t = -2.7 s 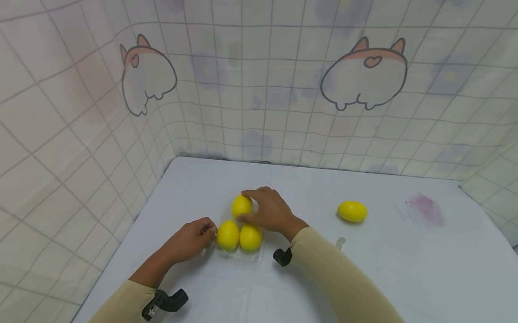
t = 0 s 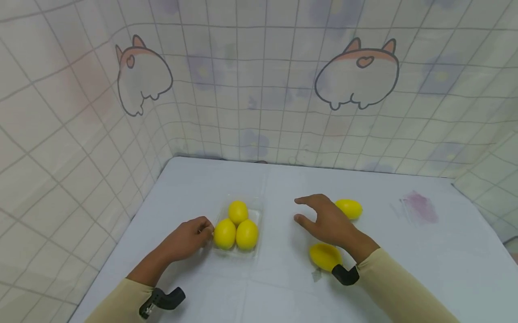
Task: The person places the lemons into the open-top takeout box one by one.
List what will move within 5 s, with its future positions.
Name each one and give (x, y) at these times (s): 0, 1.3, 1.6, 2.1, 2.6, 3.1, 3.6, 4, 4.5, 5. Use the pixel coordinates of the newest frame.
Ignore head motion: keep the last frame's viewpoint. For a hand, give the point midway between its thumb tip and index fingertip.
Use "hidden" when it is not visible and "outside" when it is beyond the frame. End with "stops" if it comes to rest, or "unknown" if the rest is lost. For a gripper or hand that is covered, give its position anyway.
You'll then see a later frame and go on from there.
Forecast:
yellow lemon: (325, 257) (325, 257) (325, 257) (325, 257) (326, 258) (320, 267) (318, 262) (315, 263) (317, 255) (319, 245)
right hand: (293, 209) (325, 225) (328, 229) (333, 235) (331, 242) (317, 255) (315, 253) (308, 259) (312, 253) (316, 243)

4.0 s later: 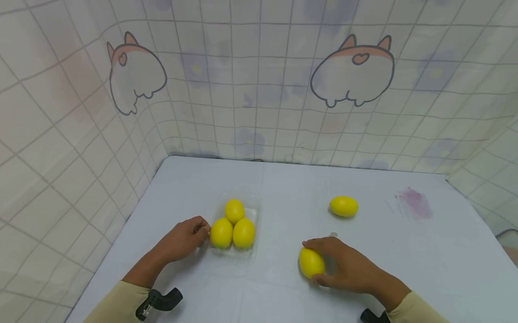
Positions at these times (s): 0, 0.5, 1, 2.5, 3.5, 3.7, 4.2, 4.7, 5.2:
yellow lemon: (312, 263) (315, 255) (318, 245) (280, 213) (261, 203) (259, 202) (252, 204) (249, 206) (249, 207)
right hand: (305, 257) (309, 251) (313, 241) (277, 209) (258, 200) (255, 199) (249, 201) stops

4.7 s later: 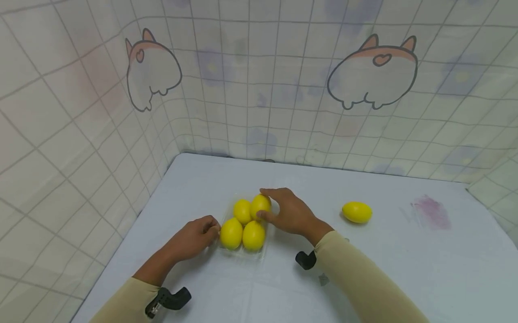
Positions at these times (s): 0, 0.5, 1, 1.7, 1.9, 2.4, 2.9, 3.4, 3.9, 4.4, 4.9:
right hand: (258, 202) (260, 204) (261, 207) (262, 211) (262, 210) (271, 208) (289, 206) (308, 206) (331, 205) (346, 205) (356, 207)

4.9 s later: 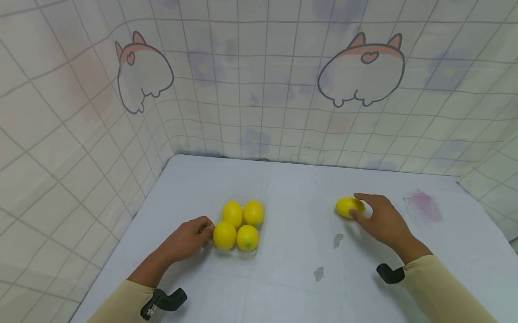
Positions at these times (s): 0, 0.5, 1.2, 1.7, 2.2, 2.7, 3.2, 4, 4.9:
yellow lemon: (350, 207) (350, 207) (350, 207) (350, 209) (350, 210) (349, 210) (345, 215) (319, 215) (288, 208)
right hand: (349, 203) (350, 205) (352, 205) (347, 204) (343, 208) (342, 208) (338, 211) (315, 212) (286, 206)

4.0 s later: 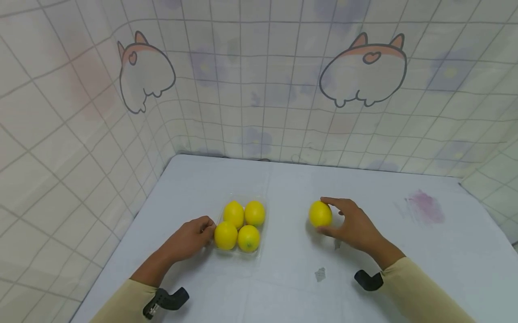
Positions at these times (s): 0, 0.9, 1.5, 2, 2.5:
yellow lemon: (321, 215) (291, 208) (272, 208) (261, 210) (249, 212)
right hand: (316, 213) (288, 206) (270, 206) (258, 208) (246, 211)

